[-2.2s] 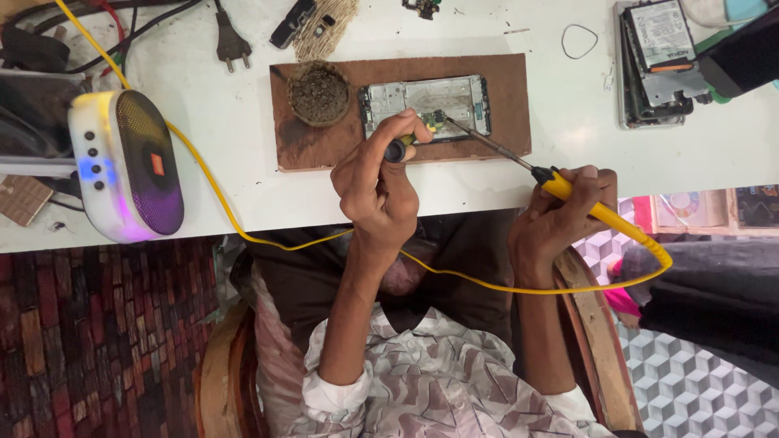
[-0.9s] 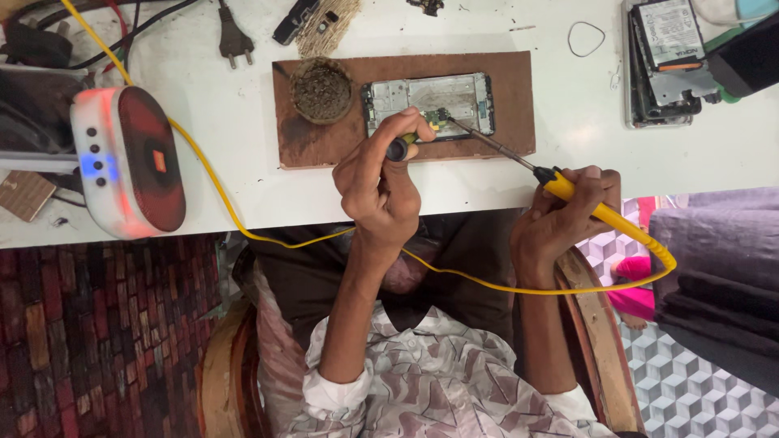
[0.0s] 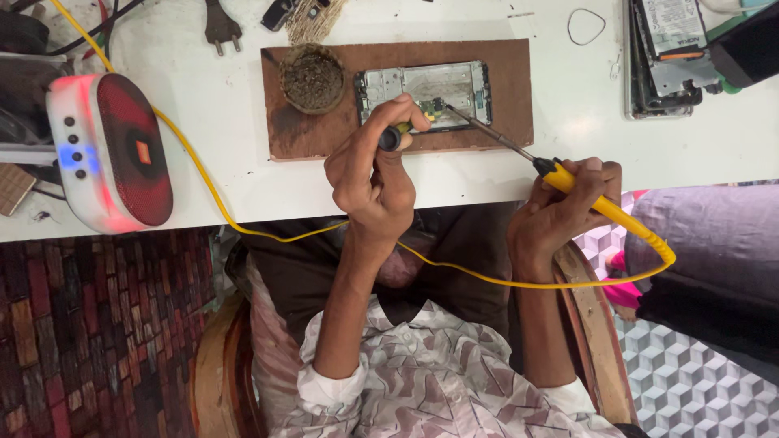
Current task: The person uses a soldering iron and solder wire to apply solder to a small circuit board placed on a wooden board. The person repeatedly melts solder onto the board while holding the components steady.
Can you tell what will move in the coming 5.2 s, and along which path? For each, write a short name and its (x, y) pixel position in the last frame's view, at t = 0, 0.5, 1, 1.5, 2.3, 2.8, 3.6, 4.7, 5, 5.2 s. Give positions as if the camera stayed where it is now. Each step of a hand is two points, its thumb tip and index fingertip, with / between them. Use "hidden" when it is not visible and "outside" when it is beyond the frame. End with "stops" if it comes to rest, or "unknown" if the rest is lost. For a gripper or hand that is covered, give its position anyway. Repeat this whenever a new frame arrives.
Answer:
yellow soldering iron: (559, 176) (557, 179) (561, 177) (594, 173) (629, 191) (624, 167) (603, 169) (582, 165) stops
left hand: (394, 127)/(400, 94) (391, 128)/(401, 95) (394, 133)/(408, 100) (401, 137)/(414, 97) (401, 138)/(417, 89) (397, 129)/(408, 81) (392, 129)/(400, 76) (400, 120)/(406, 83) stops
right hand: (598, 161)/(577, 179) (599, 162)/(578, 180) (596, 162)/(575, 179) (635, 150)/(611, 174) (619, 175)/(650, 168) (608, 167)/(642, 152) (631, 169)/(610, 161) (623, 145)/(594, 162) stops

